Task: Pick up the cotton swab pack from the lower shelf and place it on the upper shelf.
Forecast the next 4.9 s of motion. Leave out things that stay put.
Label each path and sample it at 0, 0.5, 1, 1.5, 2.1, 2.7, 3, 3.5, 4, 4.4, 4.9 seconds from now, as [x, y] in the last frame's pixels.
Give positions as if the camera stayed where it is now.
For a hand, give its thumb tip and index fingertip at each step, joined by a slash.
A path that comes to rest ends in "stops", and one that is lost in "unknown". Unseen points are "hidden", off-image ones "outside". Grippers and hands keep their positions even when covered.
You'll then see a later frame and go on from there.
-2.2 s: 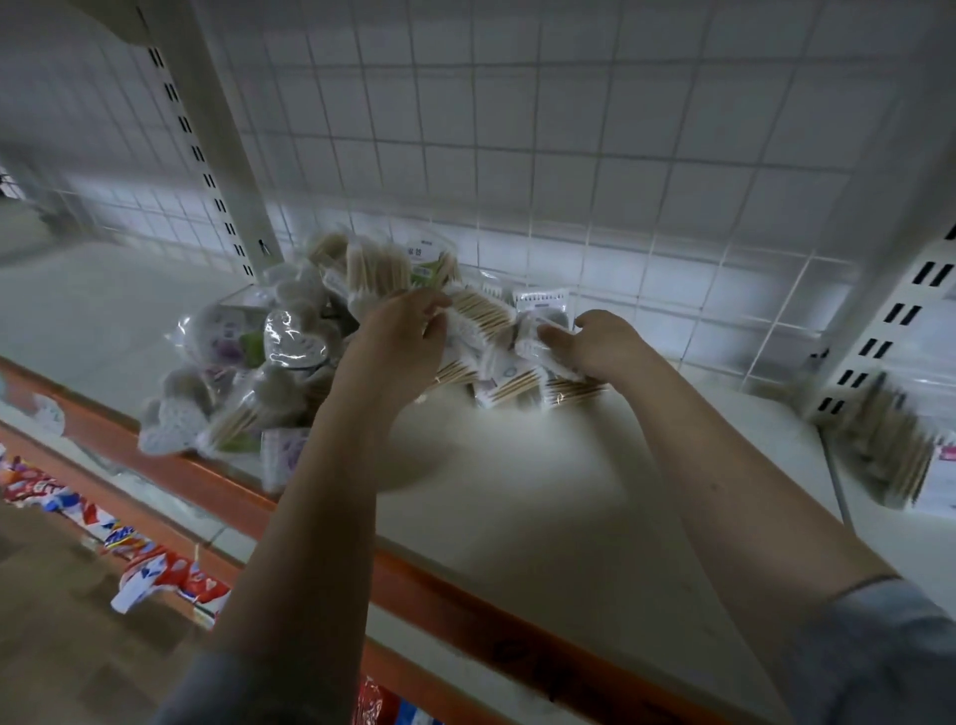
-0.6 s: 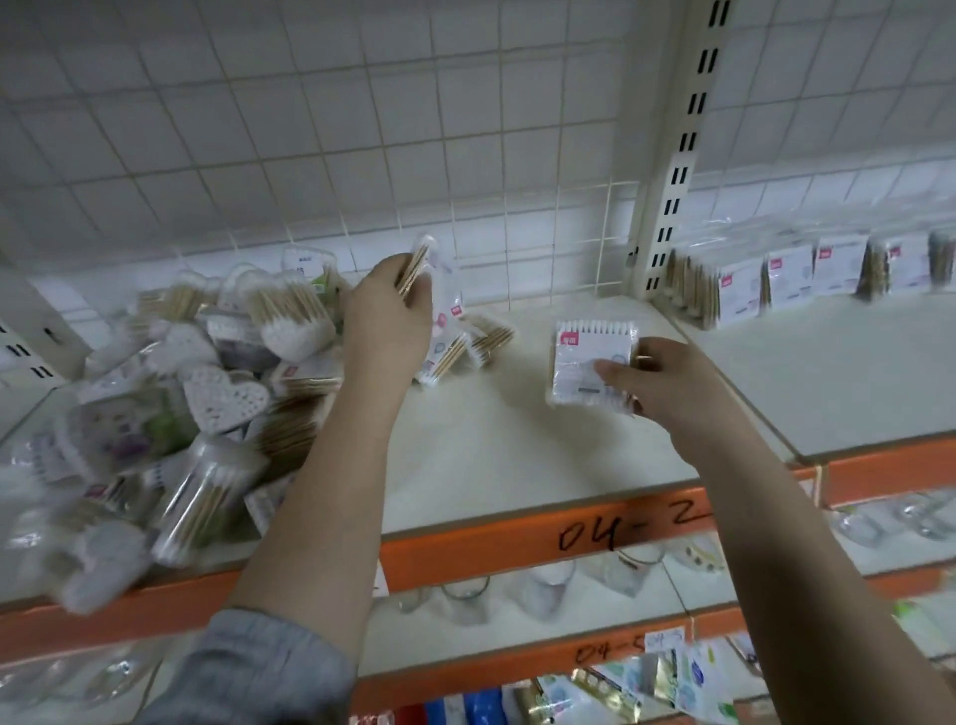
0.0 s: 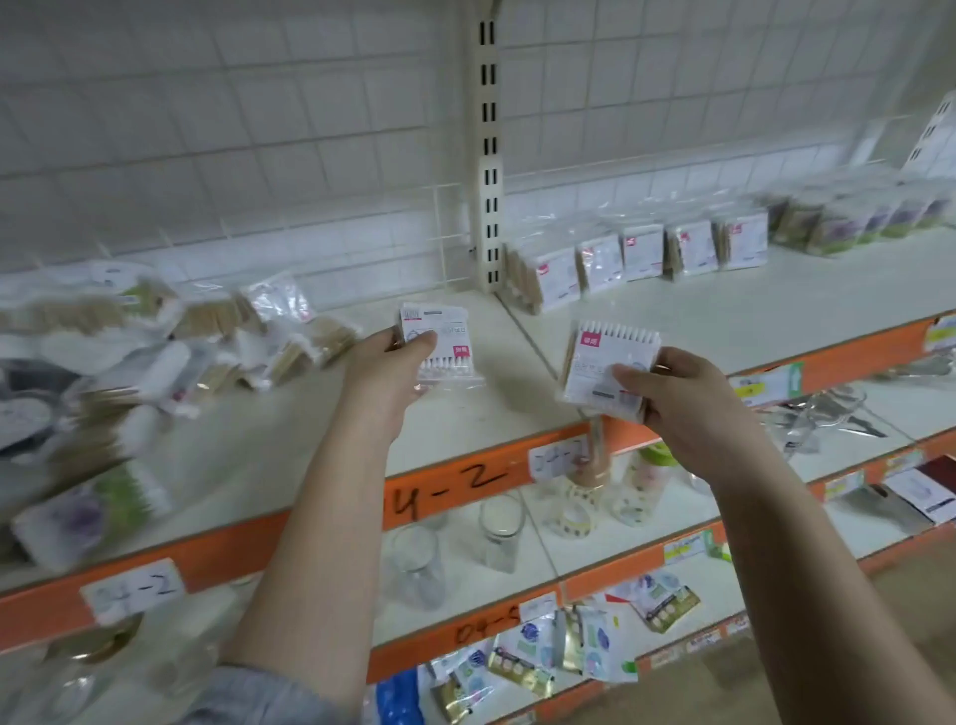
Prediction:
flat cotton swab pack with pink logo: [609, 368] [828, 323] [762, 272] [671, 243] [652, 255] stops
flat cotton swab pack with pink logo: [438, 341] [608, 314] [609, 271] [599, 270] [606, 299] [600, 282] [594, 287] [598, 281] [611, 273] stops
left hand: [432, 335]/[437, 326] [625, 299]/[624, 292] [622, 252]/[622, 246] [615, 245]/[595, 241] [634, 263]/[610, 277] [637, 257]/[616, 238] [627, 258]/[607, 238] [619, 240]/[607, 220] [629, 274]/[611, 261] [540, 352]/[527, 337] [302, 520]/[304, 488]
right hand: [610, 370]/[608, 370] [830, 328]/[831, 290] [764, 278]/[765, 246] [670, 240]/[679, 215] [654, 249]/[650, 222] [705, 240]/[690, 226] [731, 275]/[715, 265] [743, 285]/[721, 273] [751, 301]/[717, 283] [694, 352]/[659, 326] [541, 466]/[521, 454]

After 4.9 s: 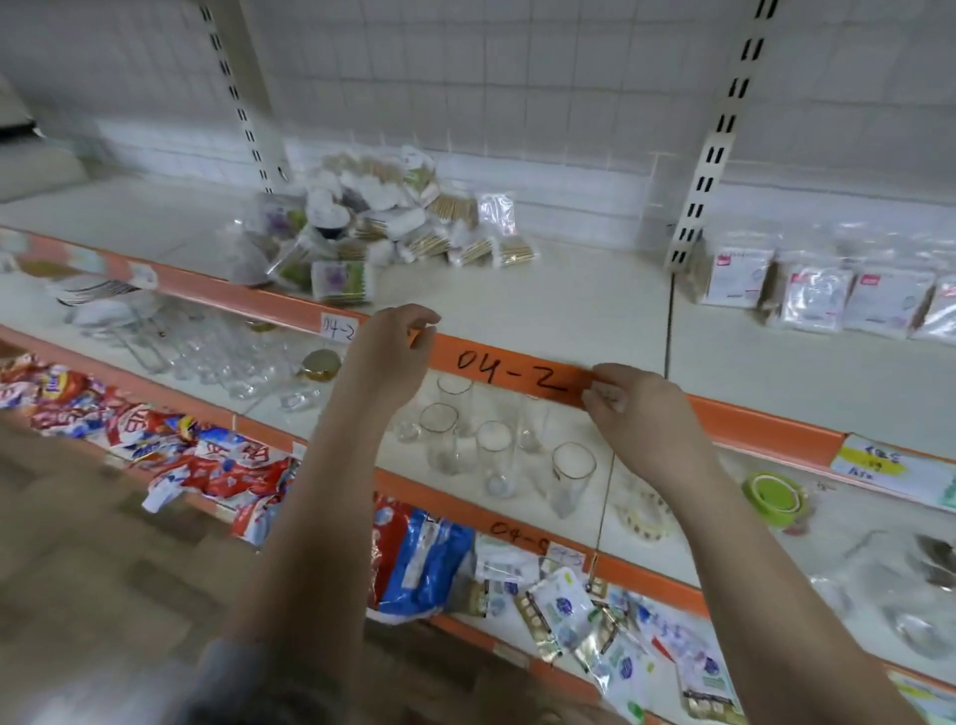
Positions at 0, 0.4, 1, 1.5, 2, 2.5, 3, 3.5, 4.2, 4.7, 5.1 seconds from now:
flat cotton swab pack with pink logo: [514, 251] [514, 251] [476, 254] [474, 252] [498, 228] [512, 275] [637, 369] [954, 499] outside outside [936, 327]
heart-shaped cotton swab tub: hidden [383, 178] [383, 178] [387, 181] [396, 172] [432, 183] [559, 244] [783, 312] [931, 253] [905, 248] [899, 265]
left hand: [424, 322]/[436, 310] [396, 267]/[404, 257] [370, 170]/[376, 164] [374, 157]/[362, 156] [387, 164]/[377, 184] [415, 175]/[415, 186] [536, 230]/[547, 235] [766, 304]/[764, 309] [910, 251]/[903, 263] [884, 243]/[884, 253] [874, 258]/[871, 270]
right hand: [591, 385]/[586, 375] [522, 299]/[528, 276] [482, 226]/[497, 228] [468, 231]/[484, 237] [490, 213]/[506, 211] [497, 247]/[513, 251] [659, 329]/[659, 337] outside outside outside outside

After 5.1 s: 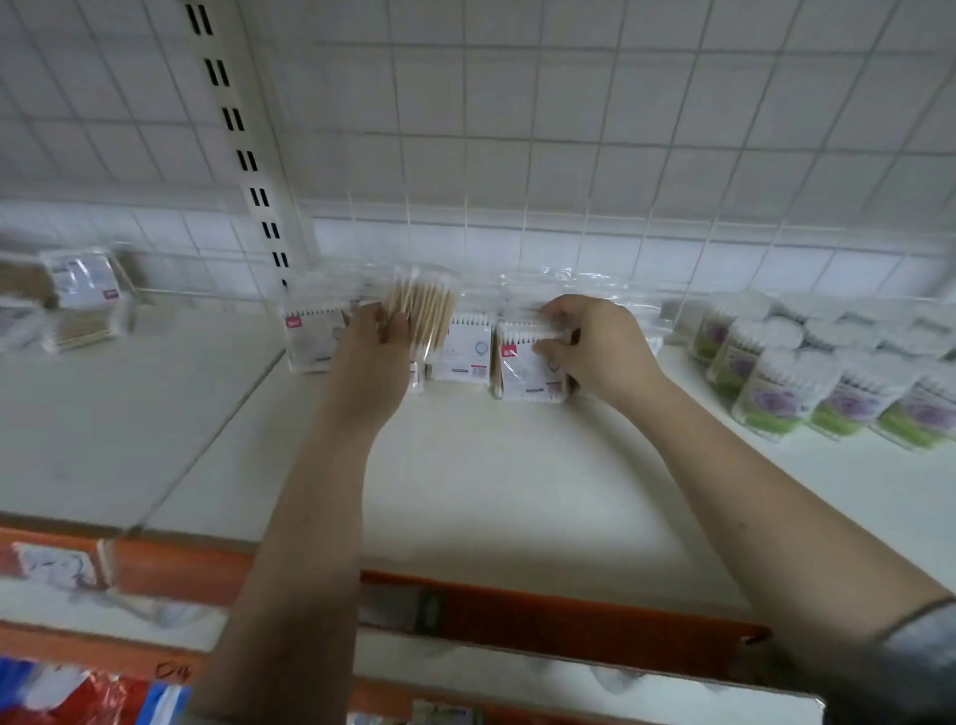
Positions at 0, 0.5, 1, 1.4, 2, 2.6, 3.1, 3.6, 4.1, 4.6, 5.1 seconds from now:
heart-shaped cotton swab tub: [421, 315] [469, 335] [688, 404] [922, 448] outside outside stops
flat cotton swab pack with pink logo: [84, 327] [84, 327] [84, 327] [84, 327] [84, 327] [84, 327] [84, 327] [84, 327] [84, 327] [84, 327] [59, 329]
left hand: [395, 311]/[405, 322] [446, 339]/[469, 340] [635, 376]/[666, 388] [687, 381]/[685, 381] [783, 428]/[761, 416] [746, 438]/[724, 427] [563, 482]/[557, 468] outside/[14, 599] outside outside outside
right hand: [543, 342]/[539, 314] [572, 331]/[562, 294] [710, 397]/[703, 346] [924, 437]/outside outside outside [900, 515]/[929, 489] [415, 603]/[446, 540] [121, 455]/[166, 413] [34, 300]/[64, 275] [46, 319]/[59, 306]

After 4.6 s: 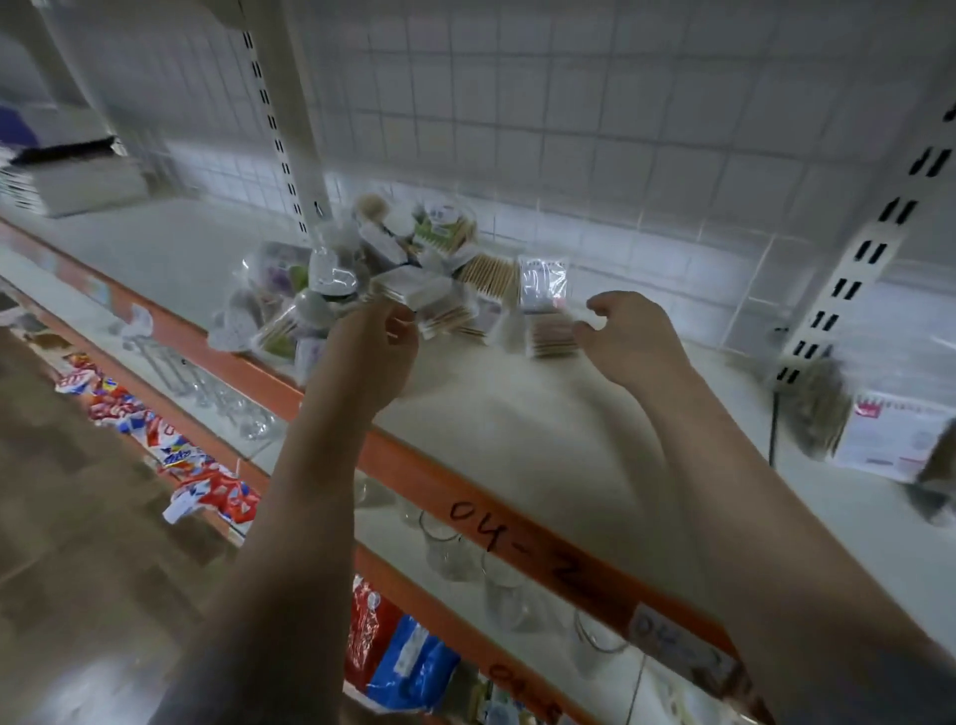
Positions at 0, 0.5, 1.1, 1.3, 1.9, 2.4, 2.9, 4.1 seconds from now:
flat cotton swab pack with pink logo: [550, 335] [525, 333] [568, 348] [568, 331] [546, 412] [705, 542] outside outside
flat cotton swab pack with pink logo: [415, 292] [413, 285] [421, 282] [427, 279] [437, 281] [586, 348] [895, 560] [908, 473]
left hand: [407, 323]/[411, 315] [392, 269]/[395, 256] [425, 284]/[401, 268] [432, 283]/[411, 270] [437, 288]/[432, 252] [575, 323]/[600, 316] [870, 517]/[883, 480] [904, 438]/[899, 402]
right hand: [579, 319]/[588, 294] [531, 326]/[526, 311] [548, 337]/[588, 329] [551, 315]/[576, 322] [532, 371]/[560, 407] [707, 483]/[708, 502] outside outside

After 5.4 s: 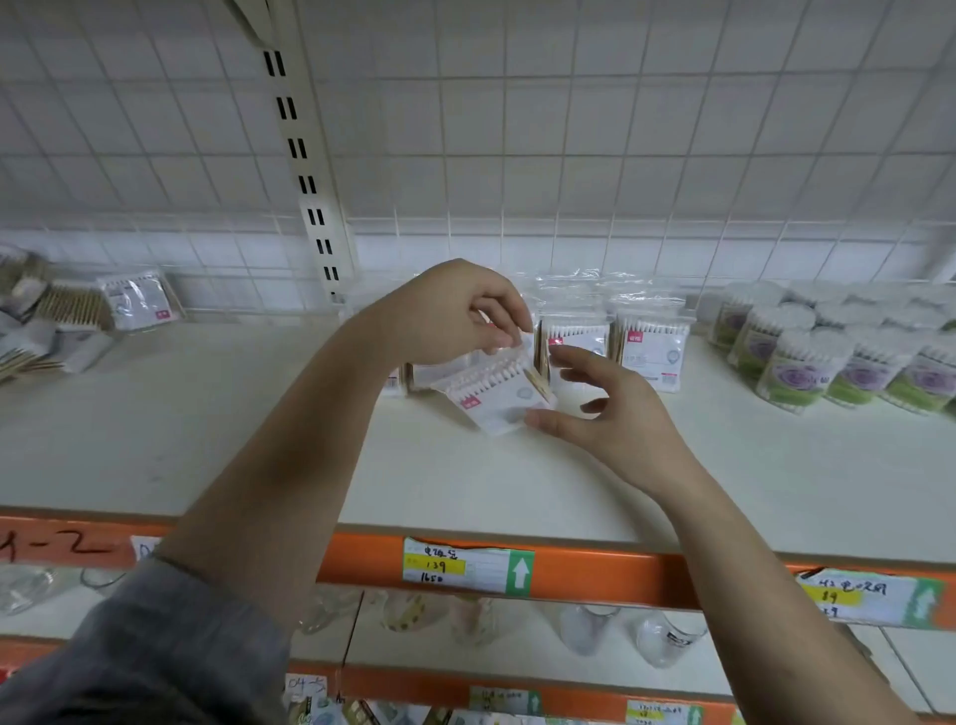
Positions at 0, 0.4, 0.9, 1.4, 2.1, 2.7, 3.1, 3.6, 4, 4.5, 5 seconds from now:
flat cotton swab pack with pink logo: [494, 390] [533, 385] [508, 358] [506, 356] [530, 353] stops
left hand: [503, 342]/[529, 334] [452, 326]/[464, 325] [384, 388]/[389, 377] [375, 410]/[373, 400] [89, 496]/[108, 478] outside outside outside outside outside outside
right hand: [522, 414]/[539, 347] [541, 392]/[580, 412] [525, 361]/[543, 370] [531, 375]/[547, 371] [368, 490]/[387, 475] [29, 553]/[87, 530] outside outside outside outside outside

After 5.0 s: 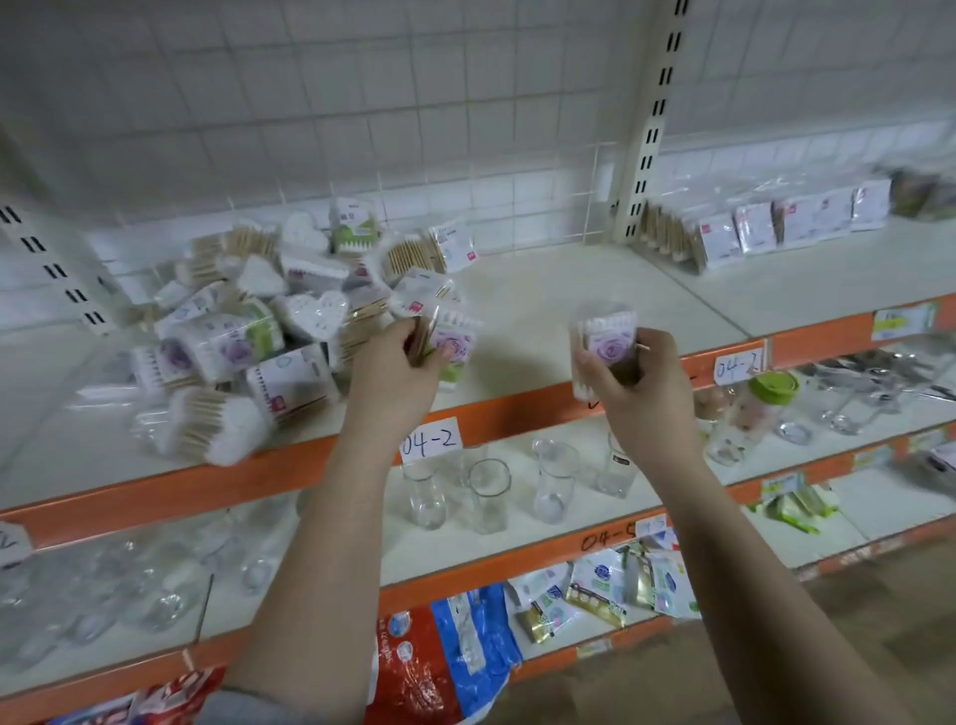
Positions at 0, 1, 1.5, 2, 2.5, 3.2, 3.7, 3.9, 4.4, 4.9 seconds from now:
heart-shaped cotton swab tub: [605, 353] outside outside outside outside outside stops
heart-shaped cotton swab tub: [445, 342] [865, 270] [946, 183] outside outside outside outside outside outside outside
left hand: [444, 341]/[429, 352] [881, 255]/[866, 261] outside/[947, 179] outside outside outside outside outside outside outside
right hand: [585, 353]/[617, 341] outside outside outside outside outside outside outside outside outside

